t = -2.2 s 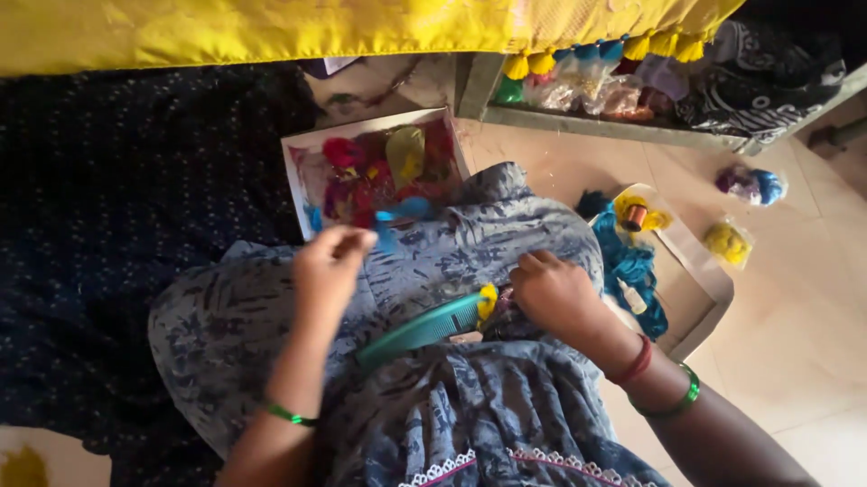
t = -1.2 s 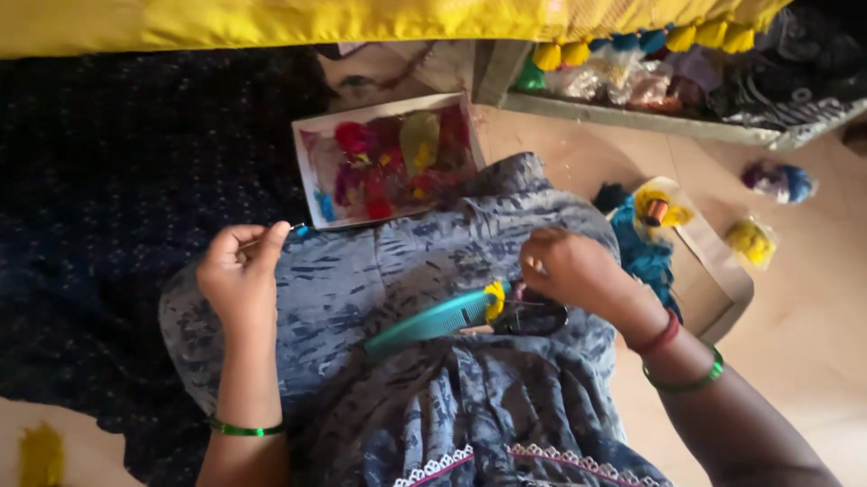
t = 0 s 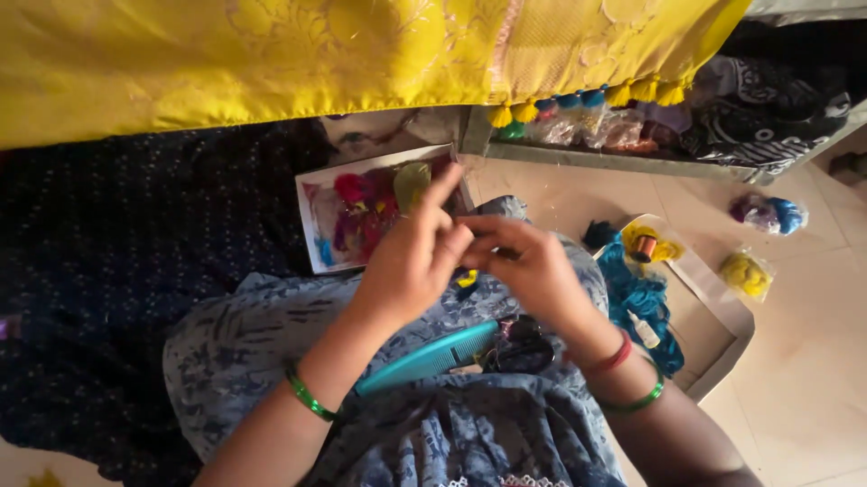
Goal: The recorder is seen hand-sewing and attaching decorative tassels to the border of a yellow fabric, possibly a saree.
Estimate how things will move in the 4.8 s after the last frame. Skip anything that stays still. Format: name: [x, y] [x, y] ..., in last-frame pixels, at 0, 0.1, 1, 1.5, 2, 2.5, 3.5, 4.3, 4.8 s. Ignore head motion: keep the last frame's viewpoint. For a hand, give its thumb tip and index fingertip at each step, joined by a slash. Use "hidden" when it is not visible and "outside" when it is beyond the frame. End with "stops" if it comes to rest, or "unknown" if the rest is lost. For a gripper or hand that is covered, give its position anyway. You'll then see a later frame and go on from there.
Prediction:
blue thread tassel: [473, 271] [478, 270] [501, 259] hidden hidden hidden [471, 220] [470, 209] [465, 203]
small yellow thread bundle: [466, 279] [461, 270] [448, 281] [441, 287] stops
yellow saree with tassels: [366, 57] [366, 57] [366, 57] [325, 30] [283, 26] [251, 17] outside [273, 11] [277, 8]
left hand: [460, 236]/[461, 182] [448, 223]/[446, 187] [517, 297]/[500, 231] [465, 200]/[465, 157] [459, 204]/[460, 162] [456, 203]/[463, 176] [470, 187]/[487, 179] [472, 201]/[488, 208] [448, 196]/[443, 177]
right hand: [471, 259]/[464, 228] [486, 248]/[478, 232] [522, 240]/[516, 238] [502, 206]/[498, 210] [496, 206]/[486, 198] [479, 209]/[478, 206] [524, 172]/[519, 177] [470, 288]/[485, 276] [473, 173]/[456, 167]

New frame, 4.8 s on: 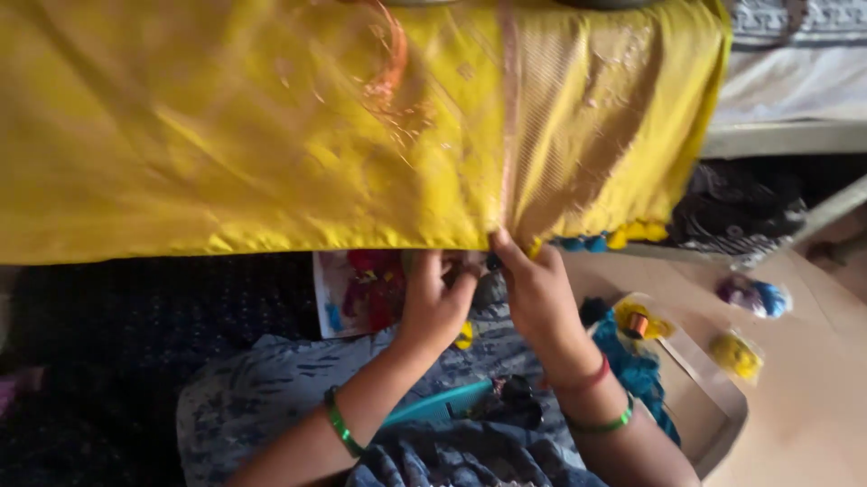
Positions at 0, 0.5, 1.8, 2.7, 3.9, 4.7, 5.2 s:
yellow saree with tassels: [377, 127] [371, 127] [379, 127] [390, 131] [366, 106] [378, 119] [376, 131]
left hand: [476, 256]/[472, 240] [491, 259]/[492, 252] [492, 247]/[500, 245] [503, 257]/[503, 257] [497, 251]/[502, 260] [484, 239]/[493, 239] [495, 263]/[507, 265]
right hand: [498, 237]/[483, 231] [520, 242]/[496, 231] [514, 259]/[499, 249] [515, 260]/[494, 256] [439, 169]/[446, 163] [840, 336]/[835, 315] [497, 316]/[474, 266]

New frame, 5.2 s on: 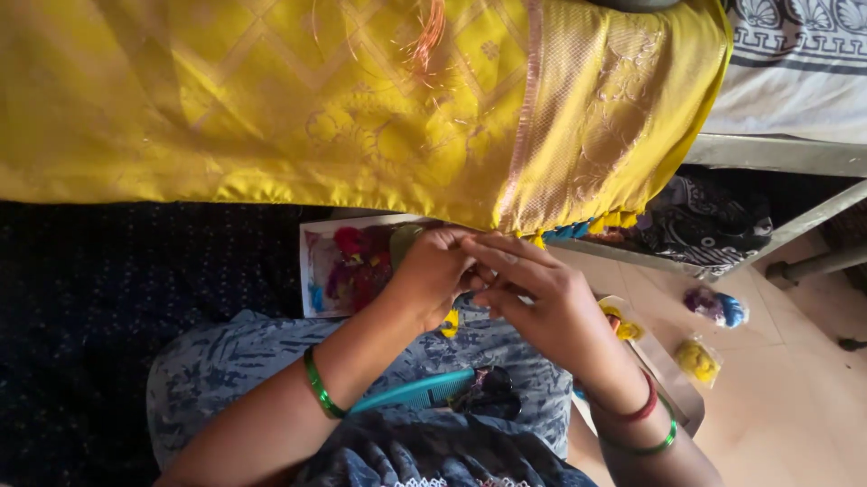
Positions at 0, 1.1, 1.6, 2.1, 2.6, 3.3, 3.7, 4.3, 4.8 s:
yellow saree with tassels: [379, 104] [388, 105] [373, 93] [374, 91] [383, 114] [394, 120] [386, 109] [403, 113] [405, 116]
thin copper thread strand: hidden [510, 231] [490, 241] [471, 251] [451, 260] hidden hidden [512, 275] hidden
left hand: [484, 248]/[495, 251] [503, 252]/[500, 257] [480, 235]/[489, 233] [486, 240]/[490, 242] [482, 254]/[477, 251] [482, 261]/[485, 253] [480, 250]/[482, 236] [494, 257]/[490, 251] [499, 258]/[485, 255]
right hand: [487, 295]/[470, 245] [532, 237]/[510, 233] [481, 217]/[471, 203] [502, 244]/[496, 219] [488, 238]/[469, 233] [530, 278]/[522, 269] [484, 225]/[479, 218] [510, 250]/[509, 249] [503, 248]/[502, 251]

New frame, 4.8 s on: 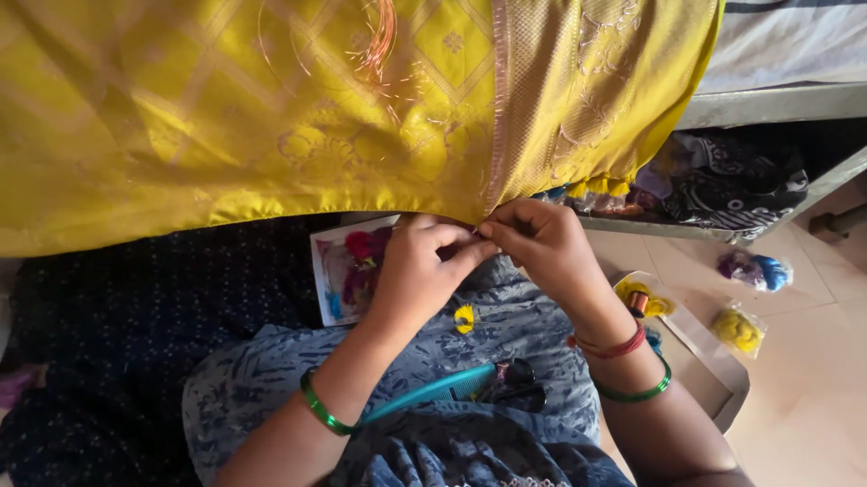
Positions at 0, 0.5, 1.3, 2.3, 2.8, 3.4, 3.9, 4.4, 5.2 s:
left hand: [484, 240]/[471, 239] [463, 232]/[457, 237] [435, 219]/[436, 232] [488, 243]/[481, 235] [470, 237]/[466, 238] [478, 263]/[476, 256] [467, 246]/[477, 223] [460, 218]/[452, 220] [480, 238]/[479, 234]
right hand: [489, 230]/[489, 233] [487, 235]/[485, 231] [487, 236]/[489, 232] [512, 249]/[503, 239] [487, 245]/[468, 222] [493, 216]/[489, 209] [498, 252]/[493, 236] [509, 242]/[481, 233] [497, 223]/[495, 200]

